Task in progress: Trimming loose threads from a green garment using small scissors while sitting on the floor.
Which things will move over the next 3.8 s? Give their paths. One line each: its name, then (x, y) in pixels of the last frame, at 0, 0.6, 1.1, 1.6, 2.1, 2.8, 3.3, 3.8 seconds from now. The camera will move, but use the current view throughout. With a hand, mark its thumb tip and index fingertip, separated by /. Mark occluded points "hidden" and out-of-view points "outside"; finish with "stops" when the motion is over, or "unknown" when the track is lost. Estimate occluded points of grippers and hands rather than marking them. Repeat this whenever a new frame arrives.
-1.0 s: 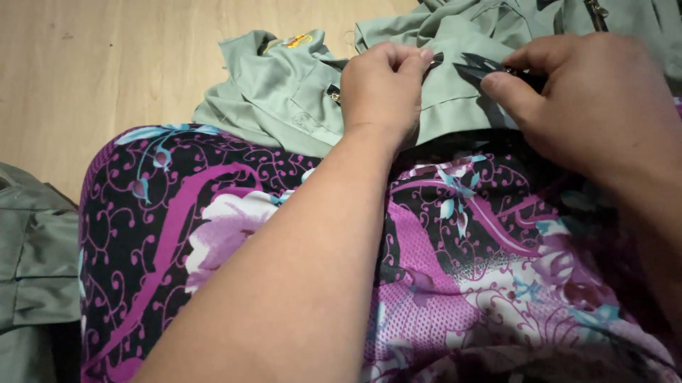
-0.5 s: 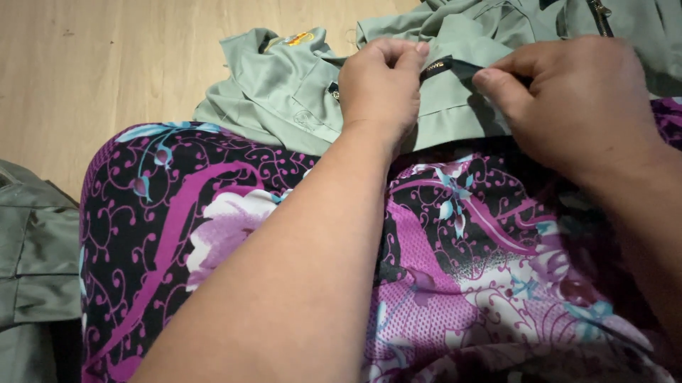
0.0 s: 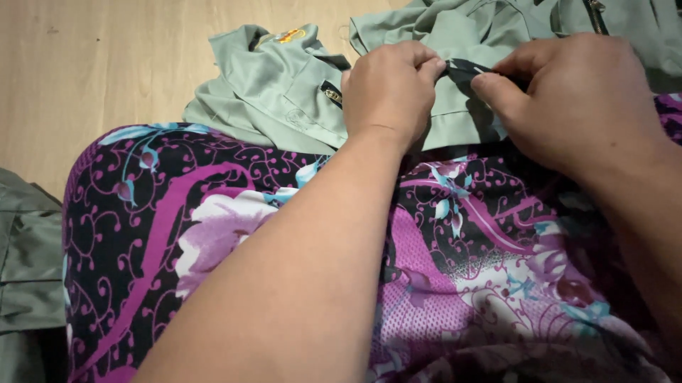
small black thread scissors: (477, 72) (480, 71) (477, 76) (481, 73) (483, 70) (504, 63) (520, 59) hidden
left hand: (439, 62)/(439, 66) (426, 43)/(432, 50) (423, 66)/(434, 73) (434, 56)/(435, 63) (444, 52)/(438, 65) (444, 45)/(429, 45) (431, 60)/(431, 60) (408, 47)/(416, 43)
right hand: (479, 80)/(494, 79) (483, 77)/(496, 76) (480, 84)/(497, 82) (481, 80)/(498, 78) (483, 77)/(501, 71) (506, 53)/(512, 54) (469, 85)/(480, 67) (517, 28)/(548, 32)

